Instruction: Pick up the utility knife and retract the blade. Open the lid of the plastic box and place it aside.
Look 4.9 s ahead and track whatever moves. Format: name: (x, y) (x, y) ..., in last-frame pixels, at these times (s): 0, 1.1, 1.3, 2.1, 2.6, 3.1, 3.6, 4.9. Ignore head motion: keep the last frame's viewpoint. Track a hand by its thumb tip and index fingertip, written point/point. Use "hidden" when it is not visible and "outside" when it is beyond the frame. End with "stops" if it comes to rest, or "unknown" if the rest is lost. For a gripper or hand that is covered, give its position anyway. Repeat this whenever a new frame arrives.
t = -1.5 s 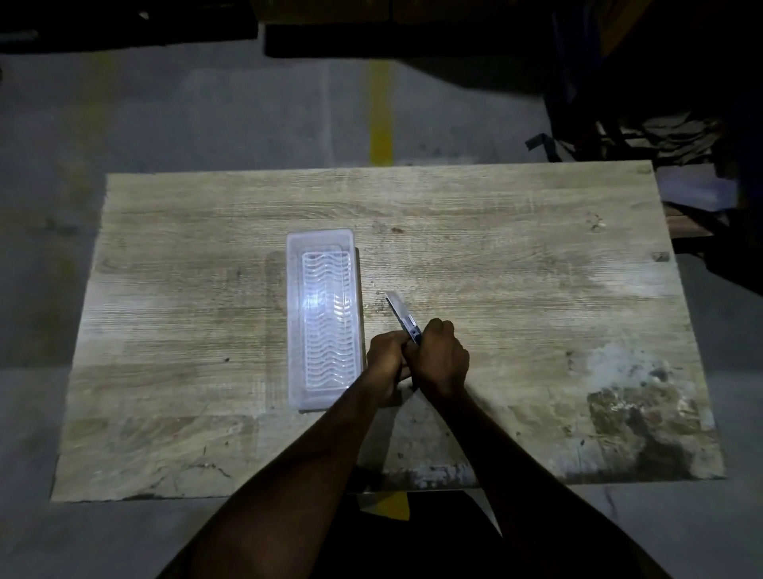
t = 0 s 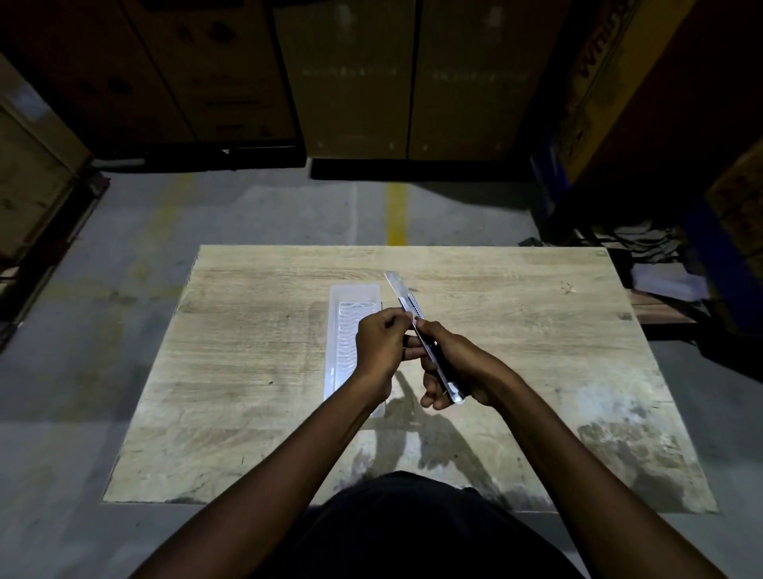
silver and black utility knife: (432, 346) (427, 348) (434, 333) (431, 332) (433, 333) (445, 321) (472, 372) (470, 377)
left hand: (409, 319)/(422, 326) (401, 325)/(414, 325) (406, 319)/(419, 309) (415, 314)/(422, 300) (423, 316)/(417, 297) (432, 315)/(429, 294) (372, 370)/(373, 351) (312, 366)/(318, 362)
right hand: (416, 319)/(429, 369) (440, 366)/(446, 372) (446, 353)/(441, 350) (440, 358)/(440, 344) (440, 357)/(435, 350) (452, 344)/(455, 335) (475, 391)/(480, 386) (332, 376)/(357, 383)

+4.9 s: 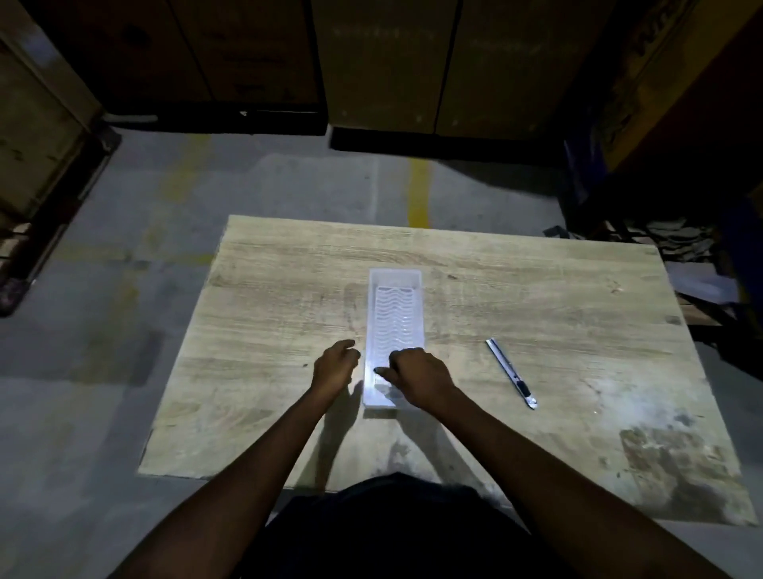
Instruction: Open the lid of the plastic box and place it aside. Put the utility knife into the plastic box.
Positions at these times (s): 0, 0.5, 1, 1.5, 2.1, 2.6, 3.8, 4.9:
silver and black utility knife: (511, 372) (511, 372) (511, 372) (511, 372) (511, 372) (511, 372) (497, 348) (381, 349)
clear plastic box with wavy insert: (395, 340) (396, 339) (394, 340) (374, 345) stops
clear plastic lid: (395, 335) (396, 334) (393, 334) (370, 351) (425, 341) (435, 346) stops
left hand: (357, 354)/(361, 349) (354, 383)/(355, 384) (361, 391)/(349, 391) (346, 393)/(344, 399) (340, 395)/(340, 397) (339, 385)/(339, 384) (352, 357)/(333, 340) (350, 366)/(347, 369)
right hand: (378, 366)/(402, 374) (362, 413)/(371, 405) (384, 419)/(391, 414) (450, 367)/(442, 378) (463, 402)/(457, 410) (468, 409)/(477, 421) (504, 370)/(504, 366) (380, 330)/(381, 336)

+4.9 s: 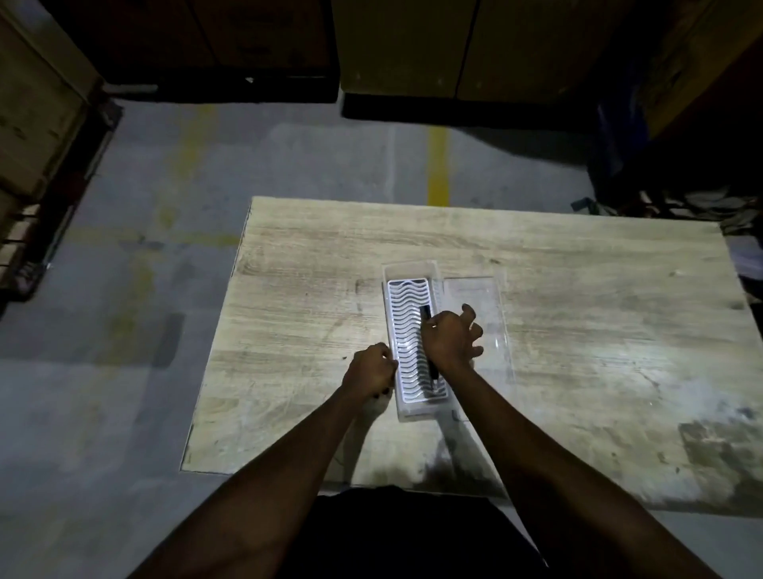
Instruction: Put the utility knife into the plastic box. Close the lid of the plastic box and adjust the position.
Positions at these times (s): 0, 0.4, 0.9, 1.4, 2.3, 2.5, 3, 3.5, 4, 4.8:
silver and black utility knife: (428, 343) (417, 330) (420, 333) (423, 358) (423, 358) (423, 358) (423, 358) (423, 358) (423, 358) (423, 348)
clear plastic lid: (486, 337) (486, 337) (486, 337) (486, 337) (486, 331) (489, 305) (434, 319) (424, 334) stops
left hand: (396, 362)/(392, 365) (397, 360)/(394, 363) (393, 361)/(394, 365) (397, 360)/(394, 365) (394, 385)/(396, 377) (397, 383)/(400, 375) (396, 383)/(399, 375) (390, 383)/(399, 373) (407, 420)/(402, 372) (401, 404)/(397, 369)
right hand: (426, 323)/(426, 329) (417, 338)/(425, 339) (418, 351)/(428, 346) (456, 323)/(456, 328) (530, 379)/(538, 377) (531, 332)/(531, 321) (420, 370)/(423, 350) (423, 411)/(413, 391) (472, 404)/(469, 365) (467, 400)/(462, 354)

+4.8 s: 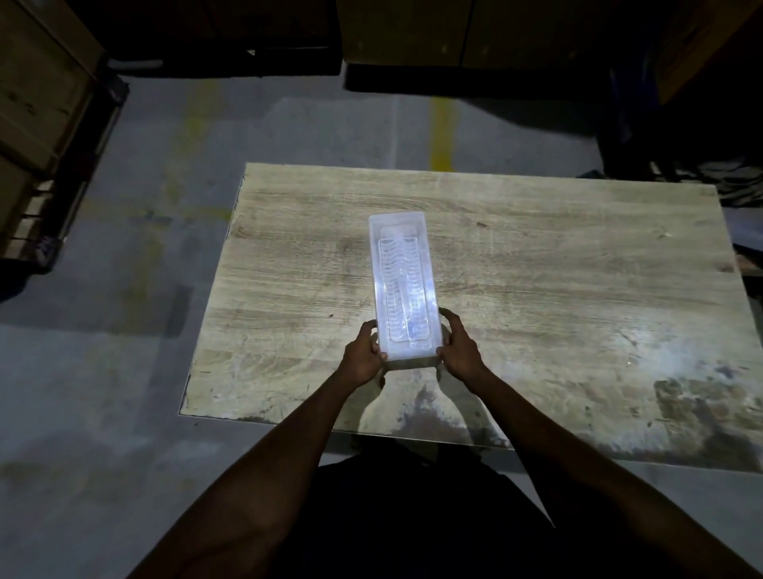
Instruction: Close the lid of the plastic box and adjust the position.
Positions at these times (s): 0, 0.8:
silver and black utility knife: (405, 306) (368, 299)
clear plastic box with wavy insert: (404, 290) (368, 286)
clear plastic lid: (404, 284) (369, 280)
left hand: (382, 356)/(379, 324) (338, 340)/(329, 302)
right hand: (444, 352)/(441, 310) (393, 348)/(395, 305)

